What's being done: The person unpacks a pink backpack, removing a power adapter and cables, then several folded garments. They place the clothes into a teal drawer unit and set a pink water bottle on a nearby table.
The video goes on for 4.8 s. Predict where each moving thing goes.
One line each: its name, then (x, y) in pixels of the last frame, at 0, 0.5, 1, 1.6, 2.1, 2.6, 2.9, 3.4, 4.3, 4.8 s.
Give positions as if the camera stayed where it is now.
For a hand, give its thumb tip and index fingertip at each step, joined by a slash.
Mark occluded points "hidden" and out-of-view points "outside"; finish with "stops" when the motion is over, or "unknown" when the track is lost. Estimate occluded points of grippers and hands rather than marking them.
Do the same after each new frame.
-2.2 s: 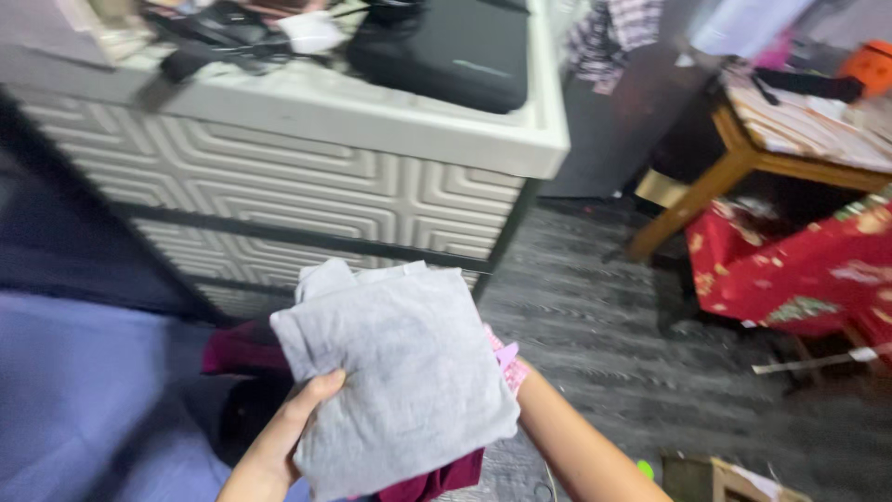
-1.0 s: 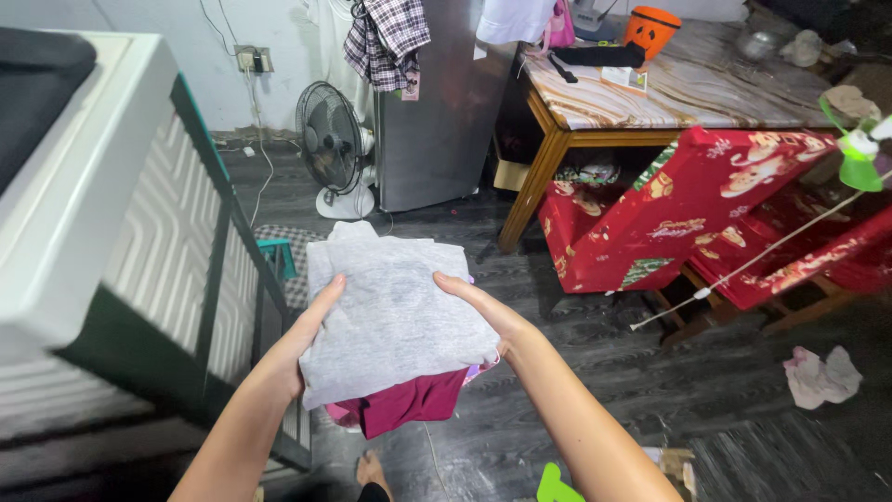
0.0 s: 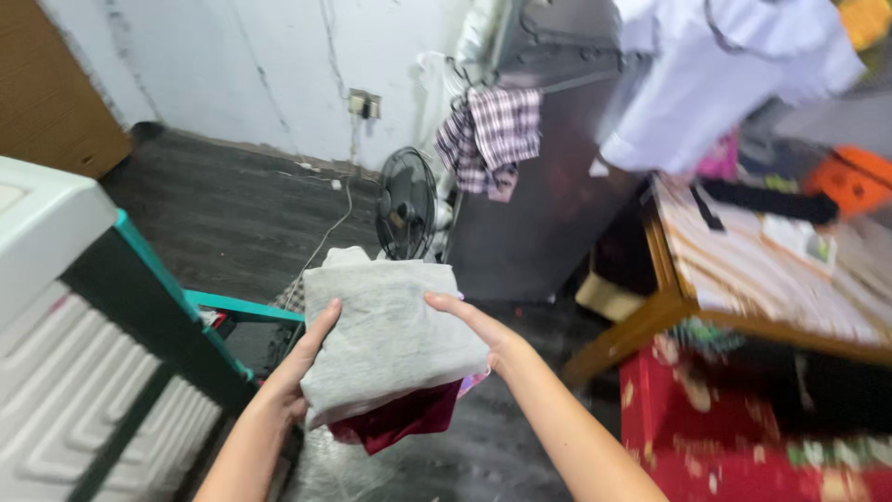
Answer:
folded light gray garment: (383, 335) (355, 232) (298, 176) (265, 267) (276, 302) (283, 304) (286, 301) (277, 307) (262, 289) (216, 269)
folded maroon, rose and lilac clothes bundle: (401, 417) (378, 340) (335, 301) (288, 337) (259, 353) (253, 359) (238, 345) stops
folded pink and white patterned garment: (271, 457) (353, 296) hidden hidden (294, 326) (298, 331) (276, 318) stops
left hand: (336, 302)/(368, 312) (297, 252)/(320, 265) (249, 233)/(266, 249) (214, 320)/(204, 336) (196, 337)/(170, 349) (214, 344)/(189, 334) (221, 323)/(197, 321) (232, 330)/(210, 327) (213, 325)/(196, 323) (226, 322)/(205, 323)
right hand: (432, 295)/(413, 306) (371, 227)/(359, 248) (311, 202)/(301, 223) (257, 274)/(251, 289) (241, 297)/(233, 310) (239, 309)/(233, 318) (229, 310)/(211, 292) (244, 327)/(225, 320) (229, 280)/(217, 288) (173, 249)/(159, 250)

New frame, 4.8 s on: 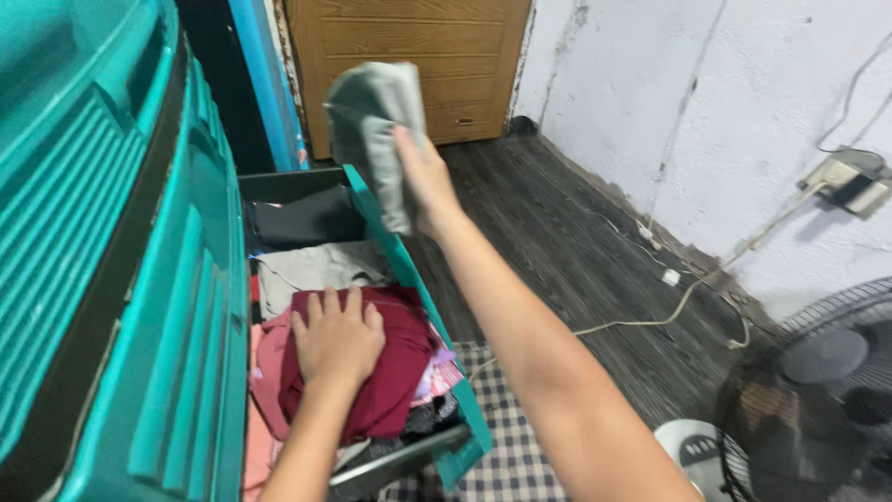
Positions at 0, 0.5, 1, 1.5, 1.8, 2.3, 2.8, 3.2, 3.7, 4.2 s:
folded light gray garment: (376, 137) (297, 227) (313, 207) stops
folded maroon, rose and lilac clothes bundle: (362, 363) (362, 363) (362, 363) (348, 351) (351, 308) (335, 331) (373, 223) (305, 252) (320, 281) (316, 279)
left hand: (370, 311)/(351, 286) (368, 308)/(348, 289) (362, 300)/(338, 279) (319, 285)/(311, 271) (277, 254)/(279, 238) (293, 278)/(300, 270) (337, 305)/(328, 287) (390, 400)/(389, 360) (334, 259)/(323, 241) (326, 295)/(298, 277)
right hand: (403, 136)/(392, 135) (297, 238)/(299, 211) (307, 241)/(305, 226) (381, 405)/(338, 306) (389, 315)/(375, 290) (360, 393)/(345, 294) (400, 230)/(403, 208) (348, 291)/(301, 252) (348, 276)/(333, 241) (349, 301)/(353, 268)

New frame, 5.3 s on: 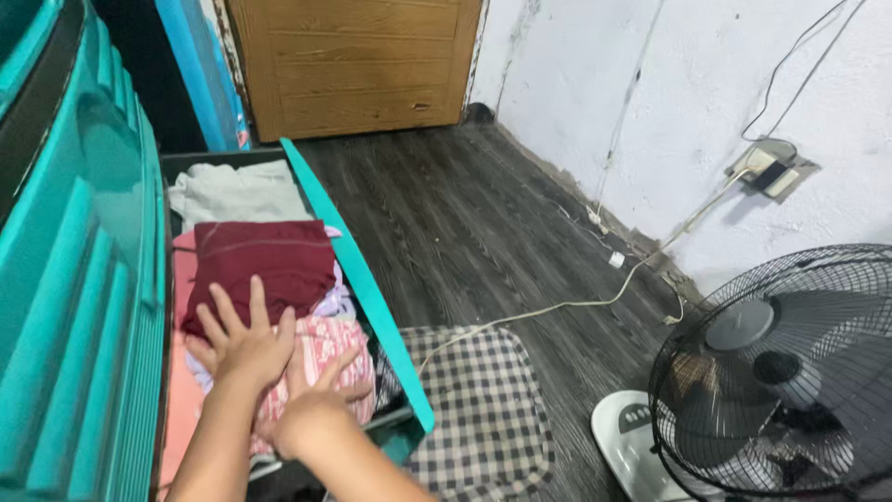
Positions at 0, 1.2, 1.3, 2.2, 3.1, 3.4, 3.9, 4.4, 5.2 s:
folded pink and white patterned garment: (318, 374) (295, 368) (295, 368) (295, 368) hidden hidden hidden hidden hidden
left hand: (291, 313)/(251, 276) (421, 79)/(373, 29) outside unknown
right hand: (248, 438)/(300, 342) (470, 64)/(519, 20) outside unknown

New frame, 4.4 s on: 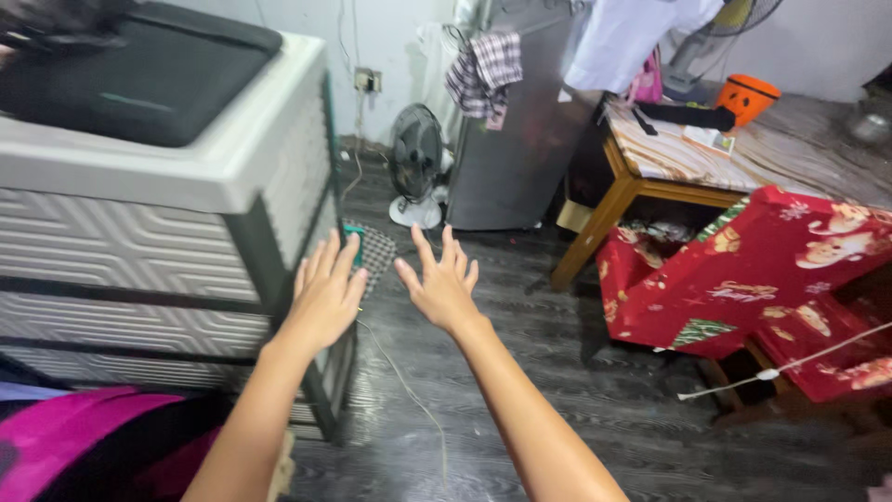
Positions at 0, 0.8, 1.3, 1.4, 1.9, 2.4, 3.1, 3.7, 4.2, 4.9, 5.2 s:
pink and black backpack: (105, 446) (105, 446) (105, 446) (105, 446) (105, 446) (119, 464) (130, 434) (171, 404) (184, 408) (180, 425) (134, 439)
left hand: (364, 272)/(353, 233) (315, 287)/(318, 245) (226, 406)/(233, 348) (167, 470)/(197, 372) outside/(95, 465) outside/(59, 452) (111, 353)/(106, 340) (139, 378)/(143, 359) (121, 436)/(130, 427) outside/(127, 498) outside/(119, 475)
right hand: (398, 263)/(417, 222) (343, 271)/(374, 230) (249, 342)/(286, 313) (210, 356)/(251, 323) (97, 410)/(141, 358) (88, 465)/(121, 412) (137, 442)/(134, 420) outside (177, 438)/(191, 420) (183, 476)/(202, 449) (140, 452)/(156, 412)

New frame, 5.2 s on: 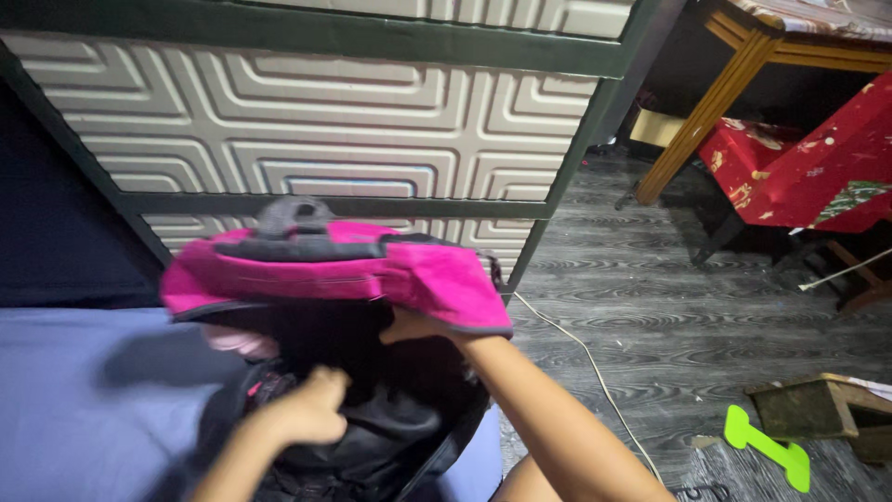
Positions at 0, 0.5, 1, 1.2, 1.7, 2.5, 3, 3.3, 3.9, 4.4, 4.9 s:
pink and black backpack: (341, 342) (348, 320) (381, 301) (382, 311) (361, 301) (361, 301) (361, 301) (361, 301) (361, 301) hidden hidden
folded black, white and red clothes bundle: hidden (374, 398) (388, 496) outside outside (484, 412) (811, 298) outside outside outside outside
left hand: (341, 413)/(343, 380) (313, 380)/(332, 351) outside/(366, 480) outside/(376, 481) outside/(378, 496) (444, 396)/(455, 358) (701, 205)/(747, 227) outside/(774, 56) outside outside outside
right hand: (385, 336)/(382, 294) (366, 333)/(381, 319) (446, 159)/(421, 155) (421, 164)/(401, 208) (396, 402)/(404, 387) (554, 321)/(491, 335) (842, 272)/(773, 259) outside outside outside outside

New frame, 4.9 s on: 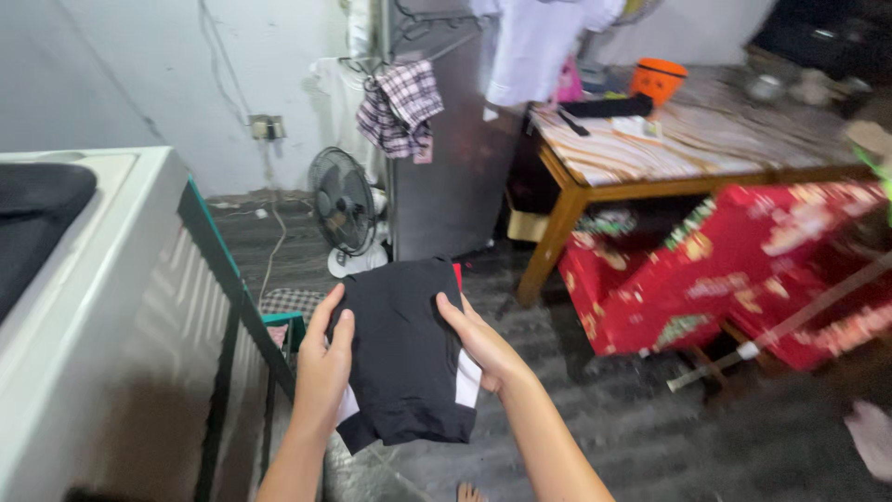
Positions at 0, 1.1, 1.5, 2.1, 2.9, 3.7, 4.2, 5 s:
folded black, white and red clothes bundle: (404, 351) (314, 191) (280, 218) (196, 314) (178, 376) (170, 391) stops
teal-fronted plastic drawer: (282, 335) (282, 335) (282, 335) (282, 335) (222, 334) (216, 346) (216, 355) (186, 387)
left hand: (348, 314)/(342, 287) (275, 200)/(261, 192) (250, 235)/(231, 229) (166, 337)/(145, 336) (173, 365)/(145, 378) (183, 366)/(155, 387) (204, 367)/(177, 375) (211, 380)/(191, 396)
right hand: (441, 298)/(436, 289) (316, 173)/(308, 164) (278, 206)/(267, 193) (191, 301)/(177, 293) (198, 330)/(182, 325) (215, 331)/(197, 344) (233, 345)/(213, 341) (167, 414)/(148, 423)

